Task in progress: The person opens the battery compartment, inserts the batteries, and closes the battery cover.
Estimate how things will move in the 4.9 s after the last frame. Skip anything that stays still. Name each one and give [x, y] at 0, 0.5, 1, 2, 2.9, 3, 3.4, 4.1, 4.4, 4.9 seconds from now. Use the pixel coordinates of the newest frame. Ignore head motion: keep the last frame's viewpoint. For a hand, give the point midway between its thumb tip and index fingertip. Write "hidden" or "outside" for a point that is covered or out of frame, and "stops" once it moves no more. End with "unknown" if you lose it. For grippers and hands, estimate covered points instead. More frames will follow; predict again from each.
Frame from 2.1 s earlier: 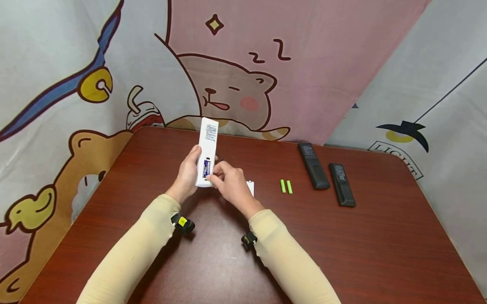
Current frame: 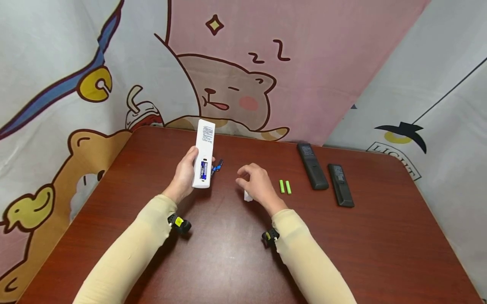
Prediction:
white battery cover: [247, 195] [247, 195] [248, 191] [245, 190] [239, 185] [237, 184] [232, 182] [221, 178] [218, 176] [215, 175]
left hand: [207, 149] [207, 148] [207, 148] [207, 148] [209, 150] [210, 151] [211, 151] [213, 152] stops
right hand: [242, 177] [248, 183] [250, 186] [250, 183] [246, 178] [244, 177] [240, 175] [230, 171] [228, 168] [226, 167]

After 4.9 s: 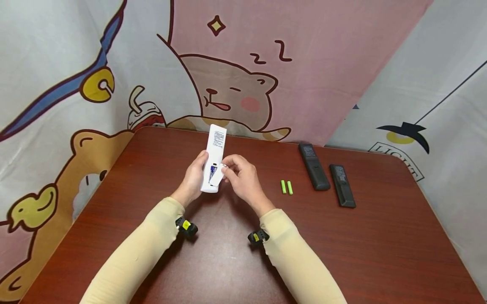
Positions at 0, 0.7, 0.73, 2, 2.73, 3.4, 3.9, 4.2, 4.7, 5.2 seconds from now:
white remote control: [214, 158] [215, 159] [215, 159] [214, 159] [215, 160] [211, 160] [204, 162] [198, 162] [189, 163] [183, 167]
white battery cover: [217, 176] [215, 176] [215, 176] [212, 176] [212, 177] [207, 177] [201, 179] [194, 178] [185, 179] [179, 182]
left hand: [217, 154] [219, 156] [219, 156] [218, 154] [220, 156] [217, 157] [211, 158] [204, 158] [195, 157] [190, 161]
right hand: [227, 167] [225, 168] [224, 168] [222, 168] [222, 170] [229, 171] [239, 171] [247, 172] [258, 173] [266, 174]

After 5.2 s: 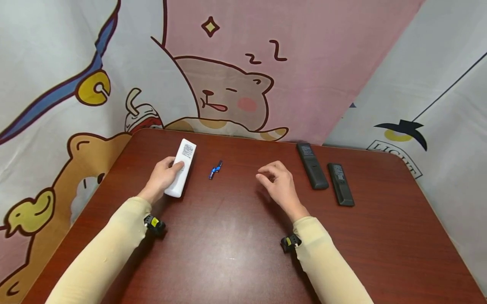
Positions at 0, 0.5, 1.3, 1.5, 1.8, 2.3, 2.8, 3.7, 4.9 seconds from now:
white remote control: [180, 168] [183, 169] [179, 172] [178, 173] [175, 175] [174, 176] [171, 171] stops
left hand: [187, 162] [185, 165] [181, 167] [179, 168] [177, 169] [176, 170] [177, 166] [185, 165] [199, 164]
right hand: [263, 174] [270, 172] [287, 170] [292, 169] [298, 168] [308, 168] [316, 168] [321, 174] [324, 172]

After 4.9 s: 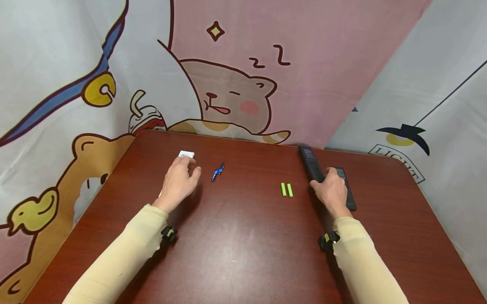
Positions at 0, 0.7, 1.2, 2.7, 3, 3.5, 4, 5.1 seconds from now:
long black remote control: [312, 166] [291, 162] [278, 159] [232, 164] [225, 165] [219, 164] [216, 166] [222, 171]
black battery cover: hidden hidden hidden [242, 178] [235, 180] [226, 181] [220, 183] [220, 187]
left hand: [202, 166] [213, 164] [219, 165] [227, 157] [225, 155] [219, 151] [218, 153] [227, 159]
right hand: [327, 175] [307, 171] [294, 172] [249, 181] [242, 182] [231, 182] [223, 183] [225, 189]

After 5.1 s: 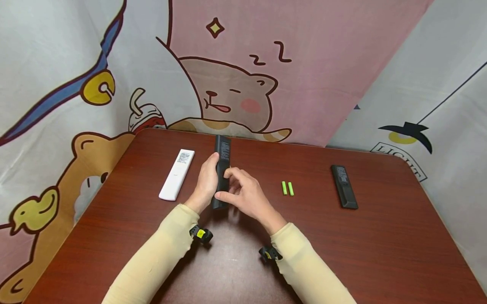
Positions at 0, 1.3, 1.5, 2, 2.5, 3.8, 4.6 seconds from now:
long black remote control: [221, 171] [221, 170] [221, 170] [215, 171] [209, 169] [199, 166] [195, 165]
black battery cover: [221, 187] [230, 182] [233, 182] [240, 187] [249, 189] [261, 191] [260, 191]
left hand: [227, 157] [226, 157] [225, 157] [220, 156] [213, 155] [204, 154] [199, 150]
right hand: [225, 188] [236, 183] [238, 183] [246, 182] [255, 184] [266, 191] [264, 193]

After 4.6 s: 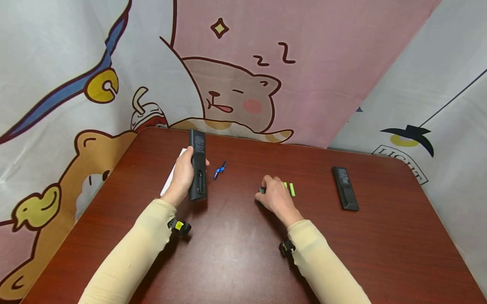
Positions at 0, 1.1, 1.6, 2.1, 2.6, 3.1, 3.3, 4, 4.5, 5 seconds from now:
right hand: [266, 193] [262, 187] [250, 184] [241, 182] [232, 180] [225, 178] [222, 176] [220, 177] stops

